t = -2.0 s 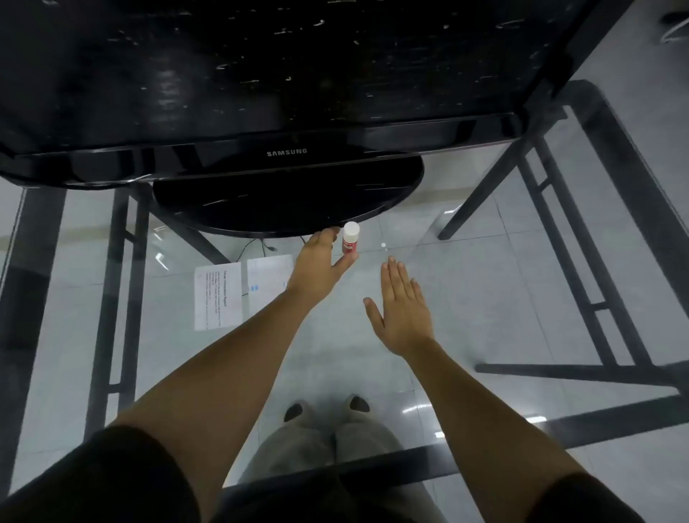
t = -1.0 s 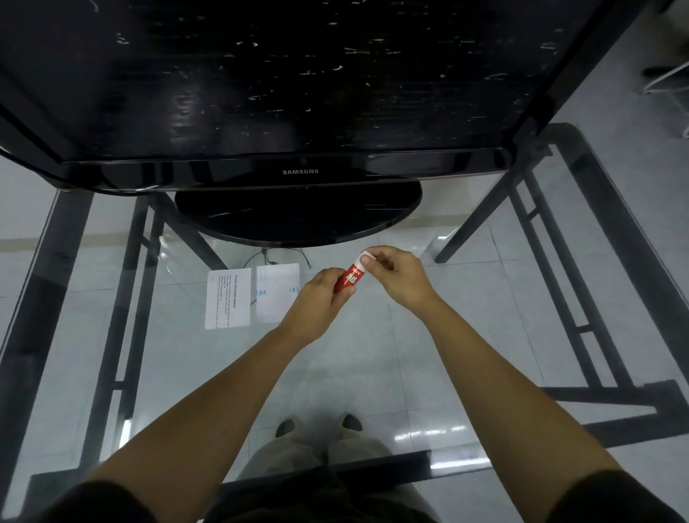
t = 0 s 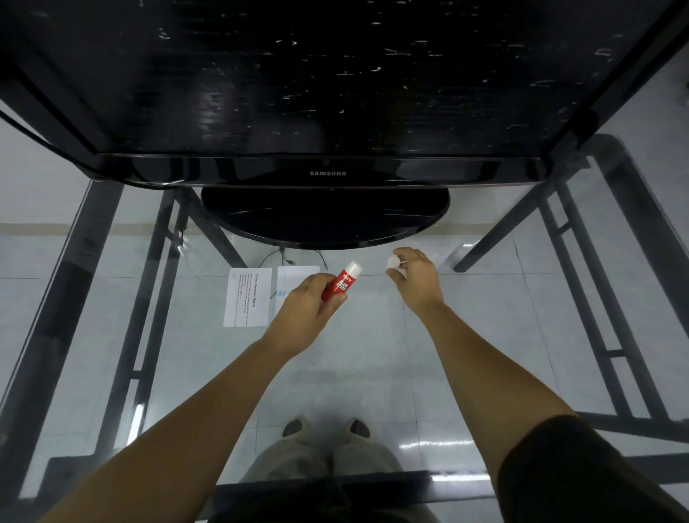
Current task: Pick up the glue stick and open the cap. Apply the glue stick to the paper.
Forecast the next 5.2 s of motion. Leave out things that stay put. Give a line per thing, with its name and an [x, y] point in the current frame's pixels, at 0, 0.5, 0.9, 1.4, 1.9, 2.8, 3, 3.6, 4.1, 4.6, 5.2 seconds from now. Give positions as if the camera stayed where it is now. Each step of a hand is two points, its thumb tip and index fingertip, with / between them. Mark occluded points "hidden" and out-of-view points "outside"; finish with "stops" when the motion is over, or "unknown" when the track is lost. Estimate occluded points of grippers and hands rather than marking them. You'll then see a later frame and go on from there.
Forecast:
red and white glue stick: [342, 280] [339, 274] [345, 259] [354, 261] [334, 260] [321, 259] [321, 259] [318, 261] [316, 261] [317, 260] [264, 247]
left hand: [343, 294]/[335, 277] [339, 283]/[335, 268] [342, 276]/[326, 261] [319, 265]/[335, 277] [304, 275]/[314, 277] [305, 285]/[298, 274] [292, 278]/[305, 278] [292, 277]/[301, 276] [290, 280]/[296, 276] [286, 277]/[301, 278] [243, 270]/[250, 262]
right hand: [389, 271]/[395, 253] [387, 262]/[386, 265] [364, 257]/[357, 254] [359, 240]/[356, 256] [338, 242]/[335, 257] [327, 237]/[327, 245] [322, 237]/[325, 246] [321, 240]/[322, 251] [321, 241]/[321, 249] [320, 240]/[321, 251] [280, 241]/[283, 244]

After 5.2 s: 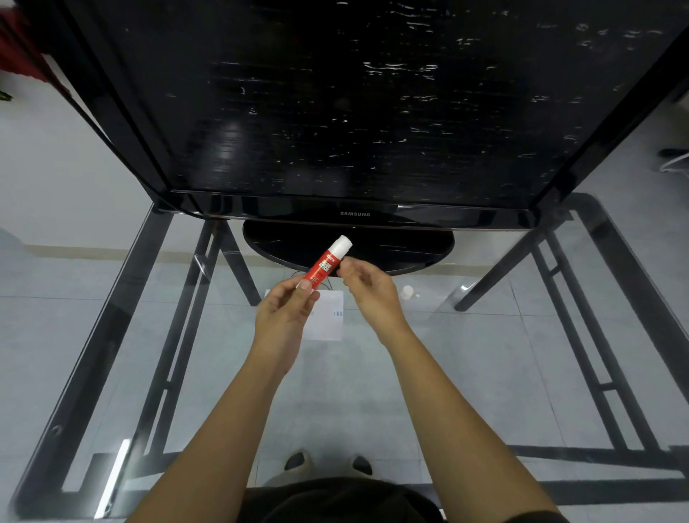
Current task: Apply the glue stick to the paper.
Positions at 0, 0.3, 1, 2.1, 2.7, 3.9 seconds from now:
red and white glue stick: [325, 264] [310, 250] [309, 267] [325, 330] [337, 341] [352, 344]
white paper with blue marks: [326, 316] [336, 311] [344, 313] [363, 339] stops
left hand: [308, 281]/[311, 276] [289, 270]/[293, 266] [288, 284]/[292, 281] [324, 325]/[325, 321] [346, 347]/[343, 334] [357, 347]/[353, 338]
right hand: [341, 260]/[337, 264] [346, 303]/[364, 292] [344, 325]/[357, 301] [371, 363]/[377, 334] stops

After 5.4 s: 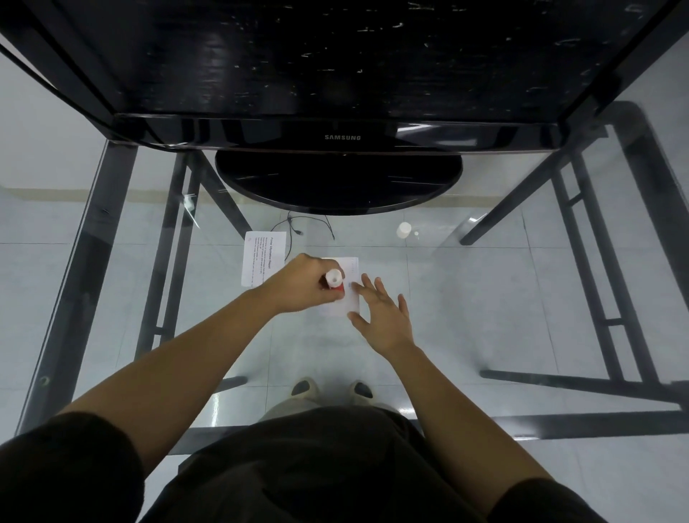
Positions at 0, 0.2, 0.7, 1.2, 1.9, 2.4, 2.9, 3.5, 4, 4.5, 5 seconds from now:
red and white glue stick: [336, 284] [322, 251] [331, 247] [349, 259] [354, 255] [346, 247] [339, 298] [337, 276] [333, 277] [324, 287] [314, 278]
left hand: [341, 294]/[337, 285] [328, 257]/[323, 251] [339, 257]/[335, 251] [354, 270]/[351, 261] [357, 259]/[353, 251] [354, 251]/[347, 247] [346, 307]/[347, 293] [346, 283]/[340, 273] [342, 283]/[335, 275] [333, 293]/[324, 284] [316, 276]/[304, 279]

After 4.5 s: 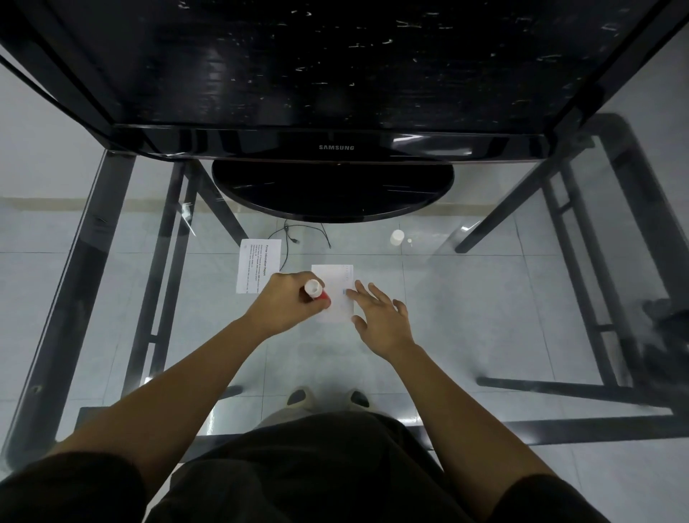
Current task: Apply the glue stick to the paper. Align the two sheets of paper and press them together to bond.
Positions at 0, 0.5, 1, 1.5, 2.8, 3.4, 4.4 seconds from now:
red and white glue stick: [318, 293] [308, 285] [349, 249] [381, 231] stops
white paper with blue marks: [335, 293] [335, 293] [335, 293] [335, 293] [329, 291] [328, 290] [385, 287]
white paper with black printed text: [258, 265] [258, 265] [258, 265] [258, 265] [259, 264] [257, 267] [330, 288]
left hand: [327, 299]/[318, 290] [311, 282]/[298, 285] [358, 256]/[352, 246] [387, 239]/[382, 226] [256, 286]/[252, 269] [257, 287]/[247, 267] [329, 305]/[321, 285]
right hand: [352, 314]/[348, 287] [355, 314]/[353, 283] [382, 283]/[397, 258] [391, 285]/[414, 260] [327, 301]/[357, 276] [331, 305]/[355, 276] [399, 291]/[401, 288]

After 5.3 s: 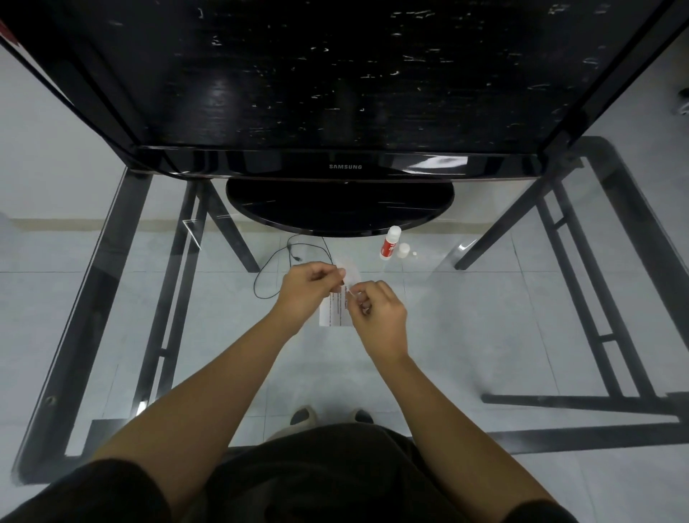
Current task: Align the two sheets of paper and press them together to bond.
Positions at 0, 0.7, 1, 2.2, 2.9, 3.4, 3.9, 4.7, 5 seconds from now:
white paper with blue marks: [347, 287] [345, 309] [342, 304] [341, 298] stops
left hand: [343, 270]/[345, 273] [327, 288]/[328, 291] [322, 289]/[321, 286] [321, 283]/[318, 283] [321, 282]/[318, 284] [318, 285]/[318, 286] [321, 286]/[315, 286] [326, 302]/[319, 276] [324, 312]/[312, 285]
right hand: [351, 296]/[354, 292] [363, 296]/[368, 294] [360, 292]/[364, 290] [358, 286]/[364, 284] [357, 285]/[364, 284] [357, 286]/[363, 284] [356, 287]/[365, 279] [343, 310]/[350, 278] [344, 310]/[352, 278]

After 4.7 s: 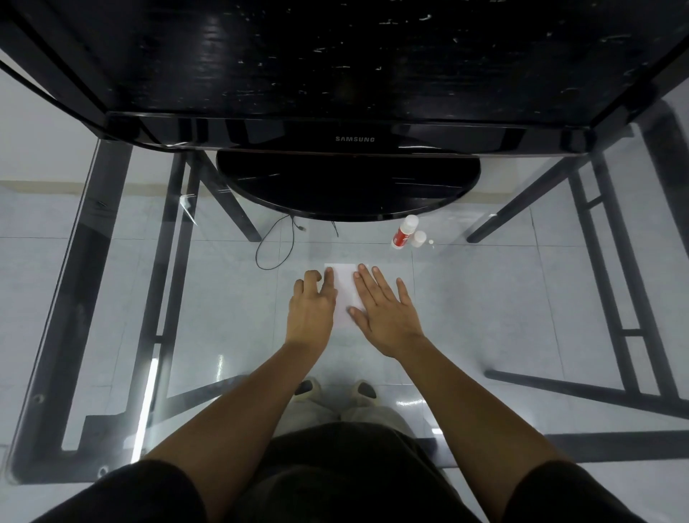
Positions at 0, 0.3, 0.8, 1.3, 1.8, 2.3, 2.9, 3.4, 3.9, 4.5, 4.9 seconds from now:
left hand: [330, 296]/[322, 266] [327, 308]/[315, 277] [342, 323]/[326, 280] [342, 340]/[333, 295] [341, 347]/[337, 304] [343, 331]/[339, 289] [339, 303]/[337, 267] [332, 308]/[328, 273] stops
right hand: [349, 306]/[357, 269] [350, 306]/[359, 269] [350, 306]/[358, 270] [350, 306]/[358, 270] [351, 307]/[358, 270] [351, 307]/[358, 270] [352, 306]/[358, 271] [352, 306]/[359, 270] [352, 349]/[345, 312] [363, 327]/[362, 289] [359, 320]/[360, 285]

